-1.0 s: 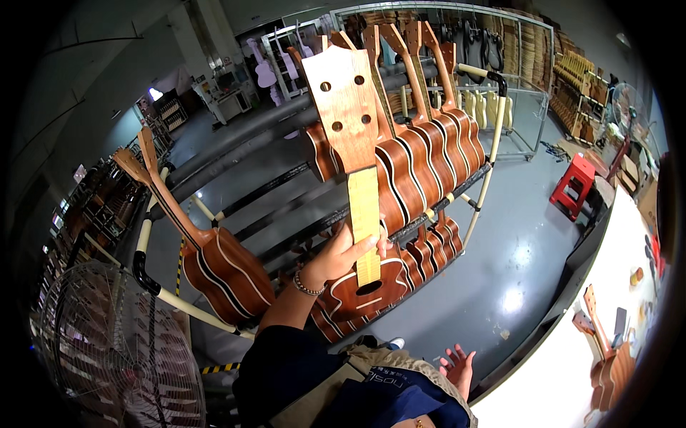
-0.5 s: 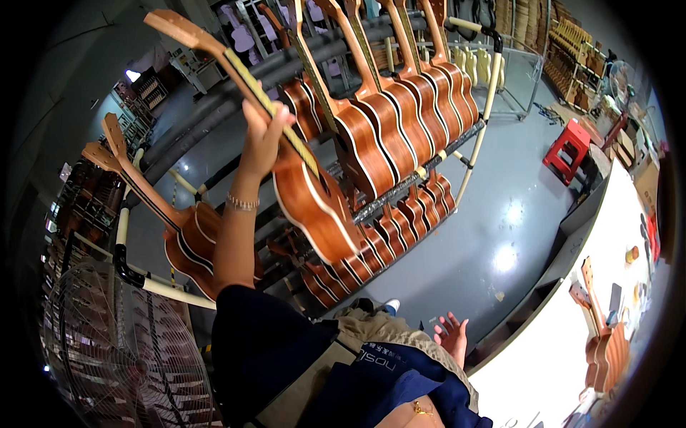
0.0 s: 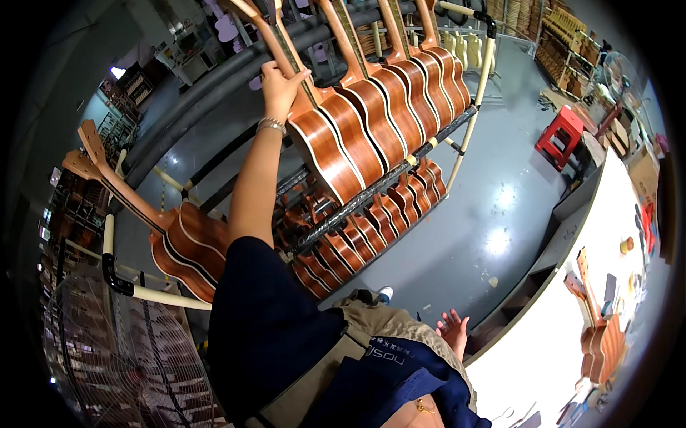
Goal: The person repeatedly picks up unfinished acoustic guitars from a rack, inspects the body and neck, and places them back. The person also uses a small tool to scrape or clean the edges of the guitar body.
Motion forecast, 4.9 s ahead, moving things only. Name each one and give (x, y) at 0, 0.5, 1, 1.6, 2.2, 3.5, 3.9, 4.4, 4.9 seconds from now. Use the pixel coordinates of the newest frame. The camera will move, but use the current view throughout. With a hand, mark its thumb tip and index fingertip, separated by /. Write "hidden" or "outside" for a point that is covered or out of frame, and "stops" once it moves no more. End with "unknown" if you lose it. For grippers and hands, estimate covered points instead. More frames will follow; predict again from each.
wooden ukulele with brown headstock and taped fretboard: (193, 238) (193, 238) (191, 238) (445, 262) (504, 294) (510, 297) (517, 278) (502, 279) (499, 282)
small metal scraper blade with yellow taped handle: hidden hidden hidden hidden (492, 424) (492, 424) (493, 418) (543, 394) (530, 383)
left hand: (307, 69)/(281, 65) (137, 147)/(102, 153) (135, 194)/(137, 184) (410, 150)/(411, 164) (542, 241)/(543, 249) (553, 239)/(554, 254) (577, 232)/(573, 245) (571, 244)/(568, 256) (568, 248)/(565, 259)
right hand: (470, 316)/(452, 310) (460, 294)/(443, 294) (455, 293)/(441, 292) (494, 332)/(482, 308) (503, 388)/(509, 365) (493, 402)/(498, 406) (486, 420)/(484, 422) (536, 392)/(541, 389) (519, 395)/(531, 390)

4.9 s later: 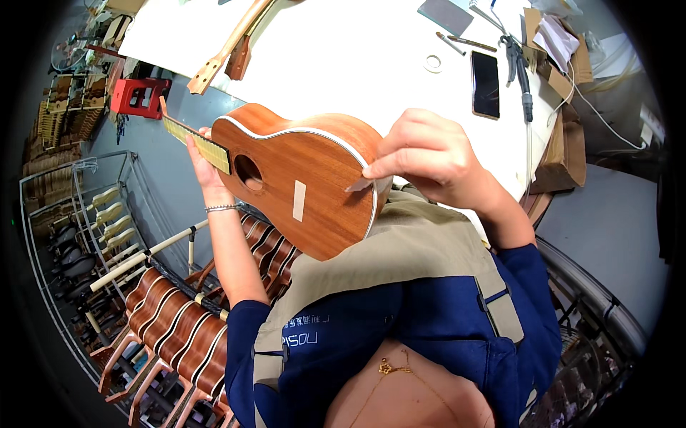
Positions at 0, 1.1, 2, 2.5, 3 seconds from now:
wooden ukulele with brown headstock and taped fretboard: (277, 177) (272, 167) (287, 120) (295, 119) (285, 128)
small metal scraper blade with yellow taped handle: (363, 183) (438, 99) (441, 93) (441, 93) hidden
left hand: (188, 136)/(201, 135) (189, 157)/(200, 152) (189, 169)/(205, 150) (193, 165)/(206, 142) (211, 159)/(197, 133)
right hand: (393, 168)/(376, 167) (438, 99)/(434, 95) (422, 95)/(386, 87) (442, 102)/(405, 97) (404, 130)/(407, 107)

